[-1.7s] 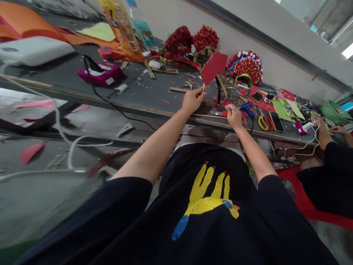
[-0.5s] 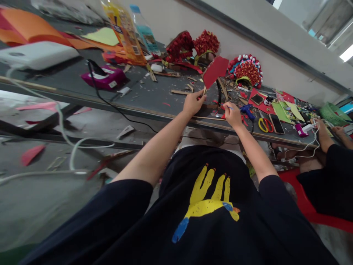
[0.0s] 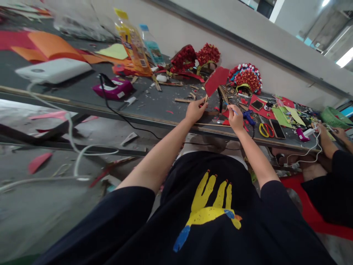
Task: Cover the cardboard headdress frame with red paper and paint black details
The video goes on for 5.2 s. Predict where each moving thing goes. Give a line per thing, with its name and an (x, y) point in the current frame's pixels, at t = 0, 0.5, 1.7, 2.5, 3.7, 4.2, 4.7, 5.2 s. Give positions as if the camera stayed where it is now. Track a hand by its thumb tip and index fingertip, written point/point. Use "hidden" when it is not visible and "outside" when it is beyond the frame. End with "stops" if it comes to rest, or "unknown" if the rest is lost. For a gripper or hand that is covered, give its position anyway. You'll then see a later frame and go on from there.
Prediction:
thin blue paintbrush: (232, 110) (231, 107) (235, 108) (232, 108) (232, 108) (233, 115) stops
right hand: (229, 107)/(225, 108) (229, 105)/(226, 107) (231, 104)/(229, 108) (229, 105)/(226, 108) (227, 104)/(225, 107) (230, 113)/(228, 116) (231, 117)/(227, 117) (230, 117)/(226, 117)

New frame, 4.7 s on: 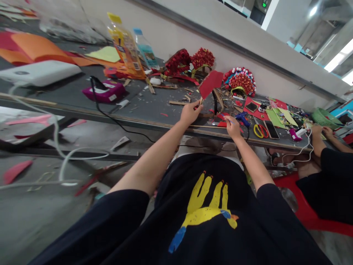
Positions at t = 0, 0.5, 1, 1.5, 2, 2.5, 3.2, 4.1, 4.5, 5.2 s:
thin blue paintbrush: (228, 119) (229, 120) (228, 122) (227, 121) (227, 122) (227, 122) (228, 122) (272, 98) (270, 99) (270, 105)
right hand: (226, 119)/(222, 119) (225, 119)/(222, 119) (224, 119)/(221, 120) (223, 120)/(219, 120) (222, 120)/(219, 122) (221, 120)/(219, 121) (223, 119)/(220, 121) (272, 97)/(270, 99) (269, 101)/(268, 102) (273, 101)/(269, 103)

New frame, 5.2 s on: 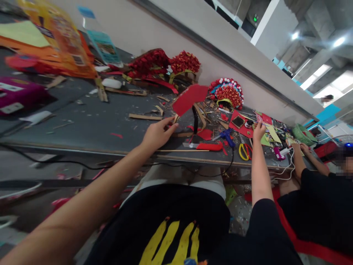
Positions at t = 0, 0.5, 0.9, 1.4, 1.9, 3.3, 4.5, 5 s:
thin blue paintbrush: (258, 124) (226, 136) (218, 138) stops
right hand: (261, 120)/(257, 121) (223, 137)/(220, 137) (215, 136)/(213, 137) stops

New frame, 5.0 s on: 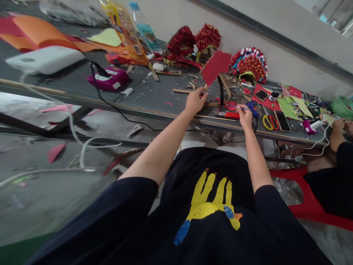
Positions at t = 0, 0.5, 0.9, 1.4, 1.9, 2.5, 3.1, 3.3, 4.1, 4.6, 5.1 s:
thin blue paintbrush: (242, 107) (244, 107) (241, 108) (240, 109) (241, 109) (243, 102) (239, 86) (240, 81) (235, 111) (238, 98) (239, 98)
right hand: (238, 105)/(236, 107) (241, 105)/(239, 106) (238, 106)/(235, 107) (237, 107)/(235, 108) (237, 106)/(236, 109) (236, 101)/(235, 103) (230, 86)/(230, 89) (231, 80)/(231, 83) (230, 110)/(227, 111) (232, 96)/(231, 99) (233, 94)/(231, 97)

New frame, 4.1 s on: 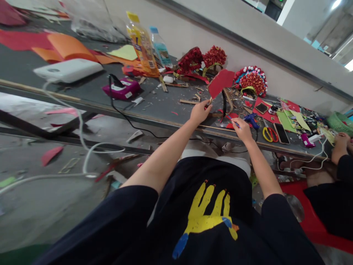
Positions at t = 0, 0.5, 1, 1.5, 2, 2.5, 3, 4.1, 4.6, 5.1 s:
red paper-covered cardboard headdress frame: (221, 84) (221, 83) (221, 84) (221, 84) (221, 84) (221, 84) (221, 84) (221, 84) (214, 77) (212, 77)
thin blue paintbrush: (237, 123) (240, 111) (241, 111) (239, 115) (238, 109) (240, 118) (237, 112) (235, 127) (241, 122) (245, 121)
right hand: (232, 122)/(229, 122) (234, 109)/(233, 112) (235, 108)/(233, 110) (234, 114)/(232, 116) (233, 106)/(231, 108) (234, 115)/(232, 118) (232, 110)/(230, 112) (232, 125)/(228, 125) (239, 121)/(237, 120) (241, 117)/(242, 119)

